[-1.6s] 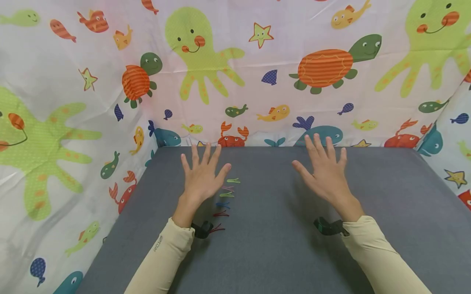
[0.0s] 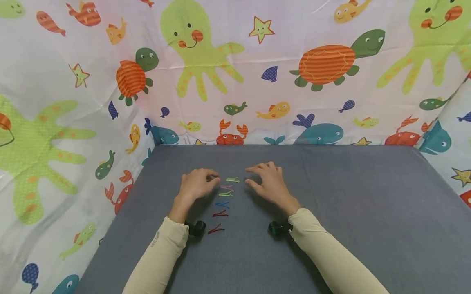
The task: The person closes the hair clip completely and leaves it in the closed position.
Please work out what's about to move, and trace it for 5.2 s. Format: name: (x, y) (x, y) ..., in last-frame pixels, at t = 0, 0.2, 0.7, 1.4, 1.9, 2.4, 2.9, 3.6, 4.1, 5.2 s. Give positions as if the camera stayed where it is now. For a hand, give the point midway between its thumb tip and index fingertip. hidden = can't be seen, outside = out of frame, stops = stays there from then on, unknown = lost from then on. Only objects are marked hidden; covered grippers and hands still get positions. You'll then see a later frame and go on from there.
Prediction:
light green snap hair clip: (233, 180) (233, 180) (233, 180) (232, 180) (233, 179) (232, 180) (233, 181) (234, 179) (241, 179) (256, 189)
left hand: (221, 177) (221, 178) (225, 178) (229, 179) (229, 180) (229, 180) (229, 181) (231, 179) (238, 180) (254, 190)
right hand: (247, 176) (245, 176) (242, 179) (240, 180) (240, 180) (239, 180) (239, 180) (239, 178) (246, 180) (263, 191)

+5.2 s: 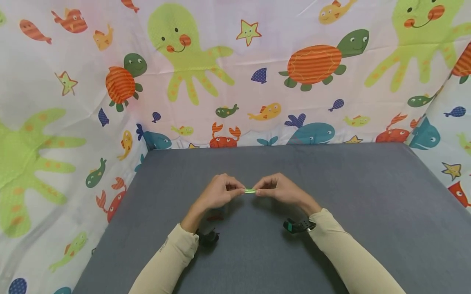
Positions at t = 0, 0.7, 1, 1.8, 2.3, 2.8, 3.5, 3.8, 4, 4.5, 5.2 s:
light green snap hair clip: (249, 190) (250, 191) (250, 188) (251, 188) (253, 187) (256, 184) (261, 189) stops
left hand: (247, 191) (247, 191) (246, 189) (248, 188) (251, 187) (254, 184) (259, 188) stops
right hand: (256, 192) (256, 190) (256, 187) (257, 188) (260, 187) (263, 185) (268, 189) stops

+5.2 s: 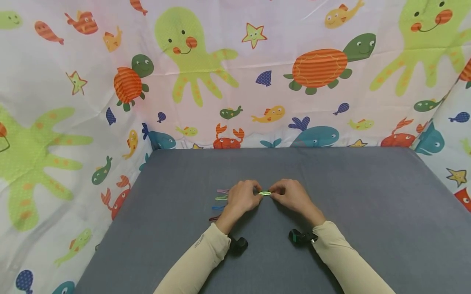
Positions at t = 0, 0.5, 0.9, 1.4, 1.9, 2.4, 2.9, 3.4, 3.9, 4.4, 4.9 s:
pink snap hair clip: (223, 191) (223, 191) (223, 191) (223, 191) (223, 191) (223, 191) (224, 189) (231, 187) (237, 188) (243, 193) (249, 195)
left hand: (264, 192) (258, 189) (248, 184) (220, 182) (218, 188) (220, 189) (221, 188) (229, 189) (235, 188) (238, 193) (245, 196)
right hand: (272, 193) (271, 193) (271, 193) (271, 193) (260, 186) (240, 186) (231, 186) (238, 188) (243, 188) (250, 192) (256, 196)

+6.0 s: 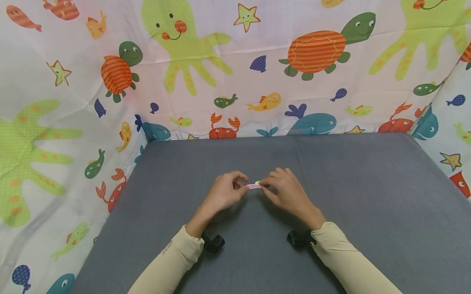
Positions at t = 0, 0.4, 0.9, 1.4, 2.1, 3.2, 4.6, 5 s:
pink snap hair clip: (253, 186) (259, 187) (261, 189) (261, 191) (261, 190) (262, 190) hidden hidden
left hand: (250, 185) (255, 187) (259, 189) (259, 190) (259, 189) (259, 188) (212, 185) (213, 188)
right hand: (262, 187) (267, 188) (269, 190) (268, 190) (269, 190) (269, 189) (232, 185) (227, 184)

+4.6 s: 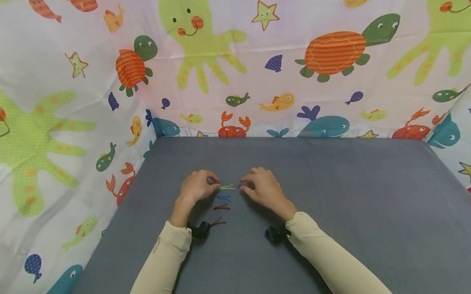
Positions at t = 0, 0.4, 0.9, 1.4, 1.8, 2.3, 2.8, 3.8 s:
light green snap hair clip: (227, 187) (227, 187) (227, 187) (228, 186) (234, 183) (244, 186) (255, 192) (269, 194)
left hand: (222, 184) (222, 187) (225, 187) (226, 186) (231, 183) (241, 186) (253, 191) (265, 194)
right hand: (242, 185) (236, 184) (232, 185) (233, 185) (239, 183) (250, 187) (262, 193) (274, 195)

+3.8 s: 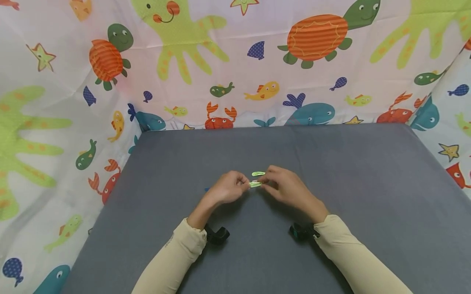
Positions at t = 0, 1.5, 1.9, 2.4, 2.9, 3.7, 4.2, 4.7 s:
left hand: (252, 186) (258, 190) (258, 188) (258, 187) (253, 187) (223, 179) (213, 179) (209, 185)
right hand: (261, 185) (266, 189) (266, 189) (266, 188) (266, 187) (241, 187) (229, 188) (222, 189)

